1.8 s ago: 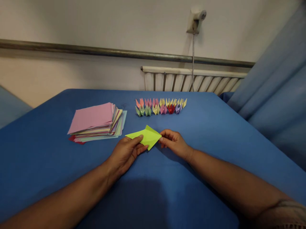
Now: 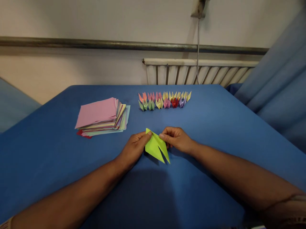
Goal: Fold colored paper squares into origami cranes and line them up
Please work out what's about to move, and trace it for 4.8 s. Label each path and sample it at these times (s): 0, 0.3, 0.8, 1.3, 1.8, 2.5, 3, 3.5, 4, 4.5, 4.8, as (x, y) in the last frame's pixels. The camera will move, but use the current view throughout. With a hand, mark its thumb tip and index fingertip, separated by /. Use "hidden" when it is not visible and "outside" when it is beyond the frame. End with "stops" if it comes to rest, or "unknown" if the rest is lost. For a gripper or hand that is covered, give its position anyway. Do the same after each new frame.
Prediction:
lime green folded origami paper: (155, 145) (154, 143) (153, 144) (146, 136) (156, 147) (156, 139) (158, 143) (155, 142) (159, 143) stops
left hand: (155, 134)/(159, 141) (153, 131)/(156, 139) (155, 134)/(153, 137) (146, 127)/(146, 129) (155, 133)/(157, 140) (159, 137)/(155, 140) (161, 145)/(157, 141) (154, 141)/(153, 136) (156, 147)/(163, 144) (161, 144)/(159, 143) (160, 143)/(158, 143)
right hand: (159, 135)/(164, 140) (157, 141)/(162, 143) (157, 143)/(162, 145) (158, 154)/(163, 150) (157, 142)/(163, 142) (156, 139)/(159, 138) (159, 134)/(163, 135) (163, 140)/(165, 142) (167, 139)/(166, 139) (178, 144)/(170, 143) (176, 150)/(165, 145)

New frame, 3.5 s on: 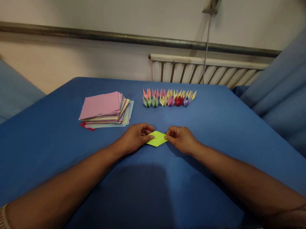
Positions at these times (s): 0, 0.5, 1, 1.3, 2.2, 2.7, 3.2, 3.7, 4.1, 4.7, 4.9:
left hand: (157, 137)/(155, 132) (158, 143)/(165, 141) (163, 141)/(161, 140) (162, 140)/(160, 140) (161, 140)/(158, 142) (162, 139)/(160, 140) (161, 139)/(159, 140) (161, 139)/(159, 140) (162, 139)/(159, 140) (163, 139)/(163, 138) (163, 140)/(162, 138)
right hand: (165, 138)/(166, 139) (169, 136)/(168, 136) (180, 143)/(172, 141) (178, 148)/(167, 142) (179, 148)/(168, 142) (178, 148)/(168, 142) (177, 147)/(168, 142) (177, 147)/(168, 141) (177, 147)/(171, 140) (175, 147)/(168, 142) (174, 148)/(167, 143)

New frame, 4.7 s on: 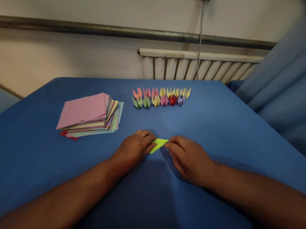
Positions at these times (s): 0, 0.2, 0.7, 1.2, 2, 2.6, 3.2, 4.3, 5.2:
lime green folded origami paper: (157, 144) (157, 144) (157, 144) (158, 144) (157, 144) (160, 145) (159, 146) (155, 144) (149, 150)
left hand: (157, 145)/(157, 143) (157, 145)/(157, 143) (154, 145)/(153, 145) (154, 146)/(154, 147) (156, 146)/(160, 140) (157, 145)/(158, 145) (158, 146)/(158, 145) (152, 151)/(156, 146) (147, 159)/(153, 150)
right hand: (170, 154)/(163, 148) (169, 154)/(162, 148) (168, 155)/(163, 145) (173, 148)/(169, 139) (169, 154)/(164, 144) (169, 155)/(164, 144) (164, 158)/(162, 139) (167, 154)/(166, 140) (149, 162)/(149, 138)

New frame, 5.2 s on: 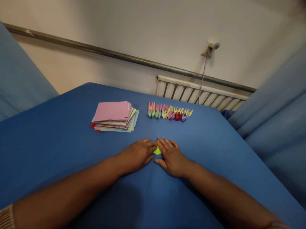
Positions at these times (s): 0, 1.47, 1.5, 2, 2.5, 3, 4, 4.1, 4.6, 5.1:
left hand: (155, 157)/(160, 151) (154, 150)/(153, 151) (154, 150)/(153, 151) (154, 151)/(156, 152) (156, 152)/(157, 153) (156, 146)/(158, 144) (155, 153)/(157, 153) (154, 153)/(156, 153) (155, 152)/(156, 153) (157, 146)/(158, 149)
right hand: (156, 160)/(157, 141) (165, 151)/(162, 151) (165, 152)/(161, 151) (165, 157)/(160, 156) (163, 158)/(156, 154) (162, 158)/(157, 154) (163, 157)/(158, 154) (163, 156)/(158, 153) (163, 152)/(159, 151) (164, 148)/(159, 146)

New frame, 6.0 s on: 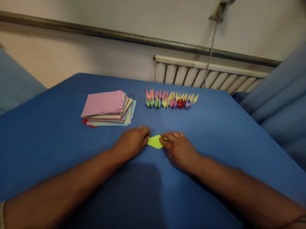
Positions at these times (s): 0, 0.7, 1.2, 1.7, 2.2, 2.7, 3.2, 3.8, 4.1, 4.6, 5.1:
left hand: (148, 137)/(149, 138) (157, 139)/(157, 137) (157, 140)/(158, 137) (158, 140)/(156, 139) (152, 139)/(154, 141) (153, 142)/(154, 143) (154, 143)/(153, 142) (154, 141)/(152, 142) (154, 141)/(153, 140) (154, 140)/(158, 133) (153, 140)/(156, 139)
right hand: (166, 147)/(158, 141) (172, 145)/(170, 143) (164, 140)/(165, 138) (165, 140)/(161, 137) (161, 144)/(161, 142) (162, 144)/(163, 144) (163, 149)/(158, 145) (164, 148)/(161, 147) (168, 142)/(164, 140) (161, 151)/(155, 144) (161, 152)/(155, 144)

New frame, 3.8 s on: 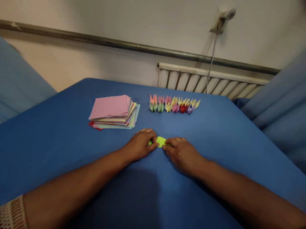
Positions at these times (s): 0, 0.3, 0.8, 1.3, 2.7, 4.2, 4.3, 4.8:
left hand: (157, 144)/(155, 145) (157, 144)/(156, 144) (157, 144)/(161, 137) (156, 143)/(159, 142) (159, 146)/(158, 147) (153, 137)/(153, 138) (153, 139)/(155, 141) (157, 141)/(159, 138)
right hand: (167, 151)/(163, 150) (171, 146)/(167, 144) (164, 154)/(158, 148) (165, 155)/(158, 147) (165, 155)/(159, 146) (166, 157)/(158, 145) (166, 156)/(157, 144) (167, 155)/(169, 141)

